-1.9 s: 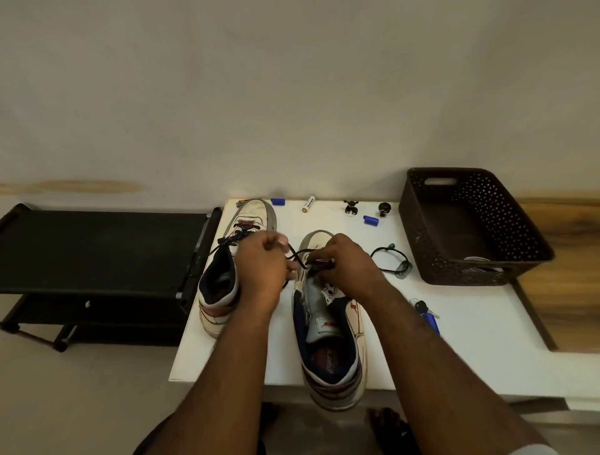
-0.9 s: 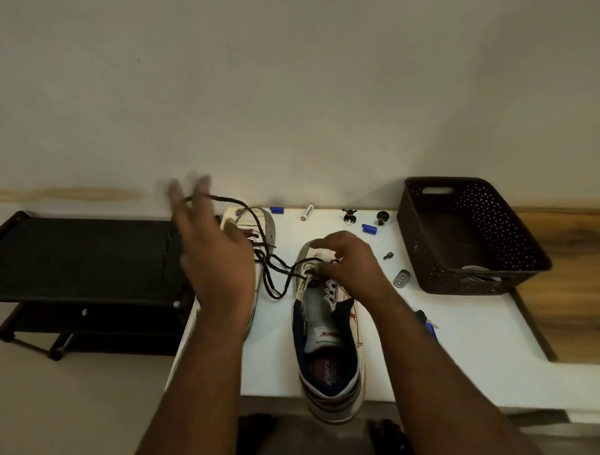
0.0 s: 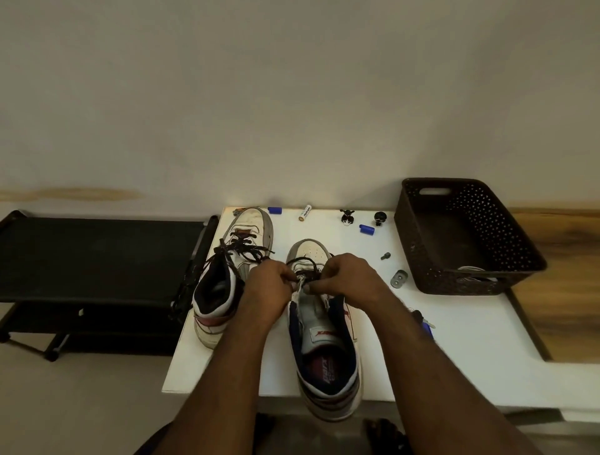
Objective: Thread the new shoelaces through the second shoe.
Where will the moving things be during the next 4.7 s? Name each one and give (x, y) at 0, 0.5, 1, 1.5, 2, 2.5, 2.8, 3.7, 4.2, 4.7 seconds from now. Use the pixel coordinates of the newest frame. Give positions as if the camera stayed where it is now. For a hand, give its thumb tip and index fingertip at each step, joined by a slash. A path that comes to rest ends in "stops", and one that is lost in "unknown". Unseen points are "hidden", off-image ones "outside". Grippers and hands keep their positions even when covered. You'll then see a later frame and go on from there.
black shoelace: (302, 265) (304, 264) (304, 250) (317, 268) (336, 233) (331, 223) (331, 206) (301, 231) (324, 255) (319, 273)
left hand: (292, 285)/(297, 276) (296, 277)/(298, 280) (293, 235)/(307, 251) (333, 237)/(333, 191) (301, 231)/(308, 215) (288, 229)/(296, 222) (291, 222)/(299, 238) (251, 207)/(231, 179) (327, 258)/(330, 219) (313, 265)/(314, 266)
right hand: (305, 289)/(322, 283) (328, 279)/(322, 272) (310, 264)/(306, 262) (308, 255)/(299, 230) (369, 201)/(368, 209) (376, 206)/(384, 212) (361, 198)/(362, 197) (343, 228)/(345, 233) (331, 249)/(329, 247) (322, 281)/(335, 272)

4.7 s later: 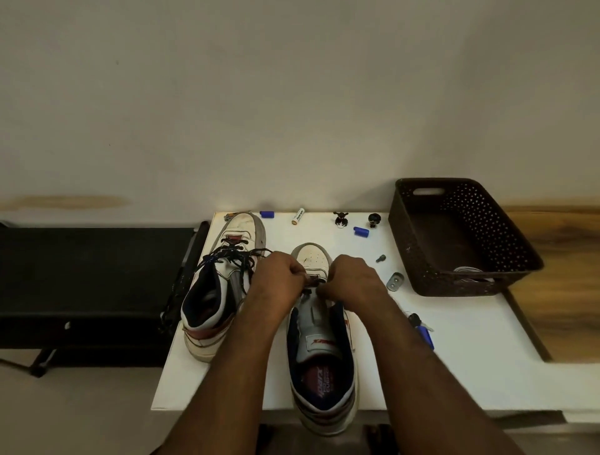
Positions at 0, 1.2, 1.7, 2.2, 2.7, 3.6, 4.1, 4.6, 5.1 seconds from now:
black shoelace: (312, 280) (316, 278) (332, 270) (313, 280) (314, 283) (308, 282) (322, 282) (307, 280) (321, 285)
left hand: (306, 272)/(307, 272) (314, 287)/(309, 277) (305, 293)/(314, 269) (308, 292)/(307, 264) (257, 255)/(268, 240) (284, 294)/(293, 297) (276, 287)/(285, 287) (284, 290)/(288, 289) (286, 294)/(299, 288)
right hand: (316, 288)/(329, 277) (328, 283)/(330, 285) (364, 245)/(357, 241) (323, 258)/(318, 268) (343, 269)/(352, 256) (322, 287)/(312, 270) (323, 287)/(315, 270) (341, 280)/(320, 278) (344, 284)/(335, 276)

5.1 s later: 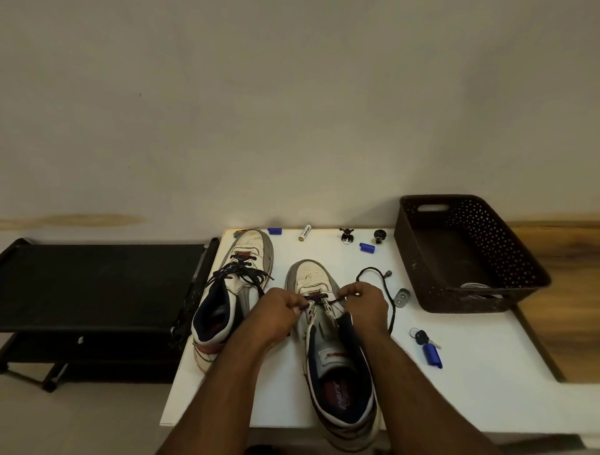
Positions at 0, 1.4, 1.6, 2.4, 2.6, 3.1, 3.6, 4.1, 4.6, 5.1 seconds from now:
black shoelace: (328, 300) (376, 274) (377, 274) (370, 275) (275, 293) (297, 307) (266, 309) (272, 296) (308, 302) (307, 307)
left hand: (294, 309)/(307, 303) (290, 316)/(297, 320) (289, 320)/(297, 318) (294, 306)/(300, 305) (224, 265)/(225, 257) (295, 310)/(295, 309) (176, 268)/(182, 240) (233, 273)/(236, 272) (291, 307)/(301, 304) (291, 313)/(288, 311)
right hand: (351, 299)/(342, 291) (318, 313)/(307, 306) (315, 314)/(305, 308) (313, 315)/(306, 300) (308, 315)/(302, 298) (308, 313)/(301, 298) (308, 314)/(300, 299) (306, 316)/(299, 299) (320, 299)/(326, 305) (314, 314)/(328, 312)

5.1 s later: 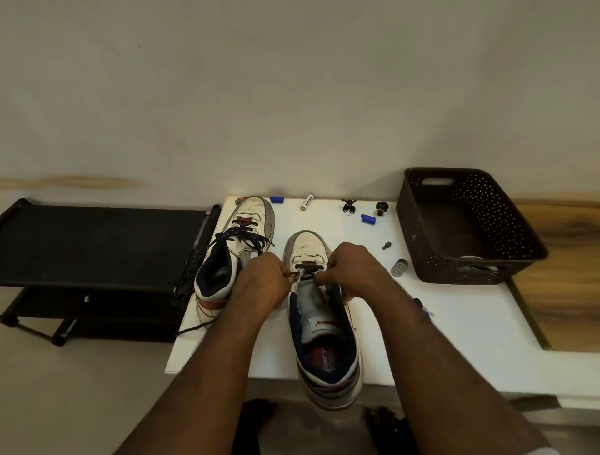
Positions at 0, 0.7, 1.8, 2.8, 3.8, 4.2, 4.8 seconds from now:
black shoelace: (307, 271) (292, 237) (319, 235) (296, 237) (317, 268) (310, 260) (317, 266)
left hand: (290, 277)/(287, 275) (296, 229)/(290, 202) (294, 232)/(300, 232) (305, 236)/(308, 239) (319, 263)/(319, 238) (298, 235)/(301, 207) (307, 276)/(316, 248)
right hand: (313, 278)/(327, 277) (318, 272)/(325, 266) (338, 238)/(339, 242) (314, 258)/(335, 268) (332, 278)/(332, 278) (328, 279)/(329, 277) (331, 279)/(328, 276)

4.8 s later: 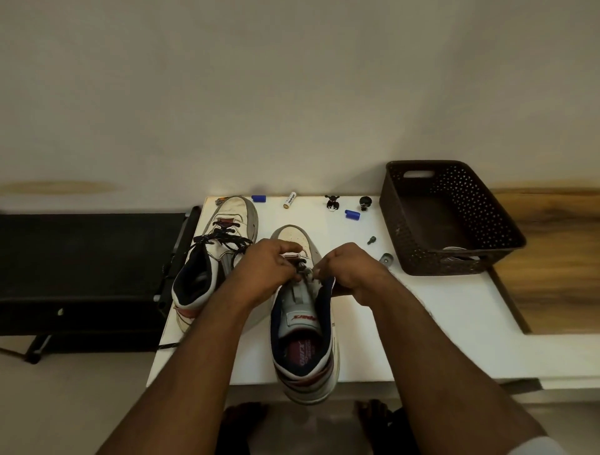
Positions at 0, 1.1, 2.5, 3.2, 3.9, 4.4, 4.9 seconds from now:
white and navy sneaker: (303, 316) (306, 317) (304, 318) (317, 305) (315, 302) stops
black shoelace: (302, 265) (305, 269) (300, 272) (348, 233) (321, 233) (291, 247) (294, 238)
left hand: (292, 276)/(300, 247) (295, 275)/(300, 234) (279, 287)/(282, 265) (264, 267)/(268, 271) (288, 264)/(281, 274) (286, 268)/(288, 274) (275, 259)/(278, 260)
right hand: (317, 278)/(313, 275) (321, 278)/(317, 275) (323, 267)/(315, 270) (400, 198)/(397, 191) (357, 216)/(352, 218) (312, 250)/(309, 257) (309, 264)/(305, 250)

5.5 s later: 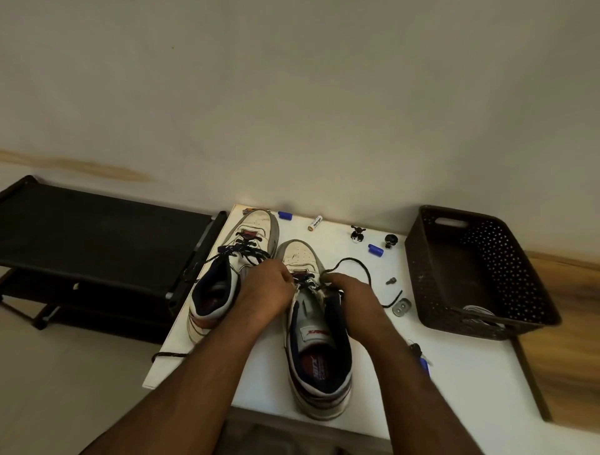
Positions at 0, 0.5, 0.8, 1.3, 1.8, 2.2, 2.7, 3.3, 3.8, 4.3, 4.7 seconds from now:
white and navy sneaker: (316, 331) (307, 330) (304, 334) (305, 339) (305, 339) (305, 339) (305, 339) (308, 339) (306, 333) (314, 335) (314, 334)
black shoelace: (330, 273) (335, 271) (327, 281) (341, 284) (357, 271) (335, 282) (316, 272) (306, 290) (320, 287) stops
left hand: (289, 282)/(295, 285) (316, 277)/(298, 287) (308, 286)/(295, 283) (334, 267)/(336, 277) (355, 291)/(355, 289) (332, 265)/(331, 265) (307, 269)/(305, 273) (298, 319)/(296, 309) (303, 288)/(292, 280) (290, 304)/(296, 299) (292, 303)/(301, 293)
right hand: (331, 297)/(319, 276) (329, 283)/(320, 295) (329, 290)/(321, 298) (354, 260)/(364, 269) (383, 238)/(400, 240) (329, 266)/(328, 265) (329, 271)/(326, 269) (316, 284)/(315, 285) (313, 285)/(305, 279) (316, 289)/(309, 282) (313, 289)/(304, 284)

